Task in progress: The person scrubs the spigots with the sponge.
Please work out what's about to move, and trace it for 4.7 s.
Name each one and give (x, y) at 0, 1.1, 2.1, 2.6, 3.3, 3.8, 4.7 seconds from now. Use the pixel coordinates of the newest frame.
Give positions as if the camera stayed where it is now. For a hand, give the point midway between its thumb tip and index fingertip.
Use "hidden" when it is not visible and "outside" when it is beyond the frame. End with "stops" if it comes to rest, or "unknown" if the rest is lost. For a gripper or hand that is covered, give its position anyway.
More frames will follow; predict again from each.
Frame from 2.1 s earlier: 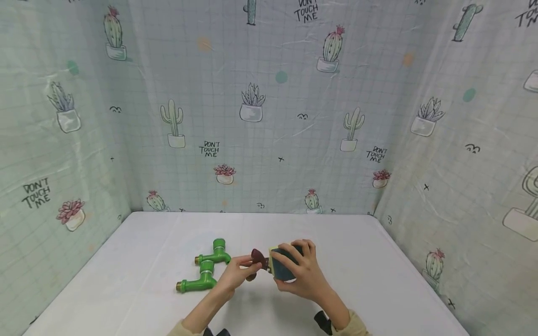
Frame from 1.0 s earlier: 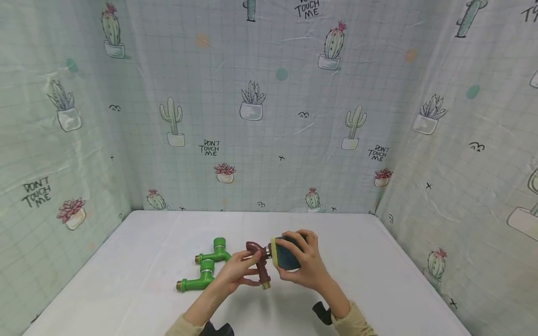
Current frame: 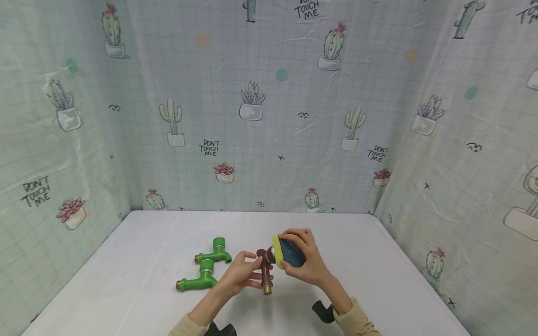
yellow and green sponge: (289, 251) (284, 251) (299, 261) (288, 265) (293, 251) (291, 257) (290, 260)
left hand: (260, 257) (267, 262) (259, 249) (251, 250) (251, 255) (250, 252) (260, 262)
right hand: (279, 250) (273, 251) (287, 261) (276, 265) (282, 250) (276, 259) (276, 262)

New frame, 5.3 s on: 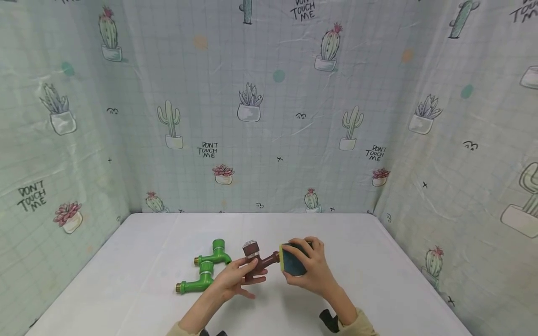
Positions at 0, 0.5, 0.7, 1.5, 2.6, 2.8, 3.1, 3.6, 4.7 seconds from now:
yellow and green sponge: (293, 259) (291, 260) (297, 258) (298, 257) (301, 253) (294, 255) (301, 253) (315, 257) (309, 259)
left hand: (257, 260) (257, 263) (256, 264) (256, 261) (252, 257) (252, 256) (250, 256) (253, 266) (246, 270)
right hand: (280, 261) (279, 263) (284, 260) (285, 262) (287, 258) (282, 261) (287, 257) (303, 256) (297, 261)

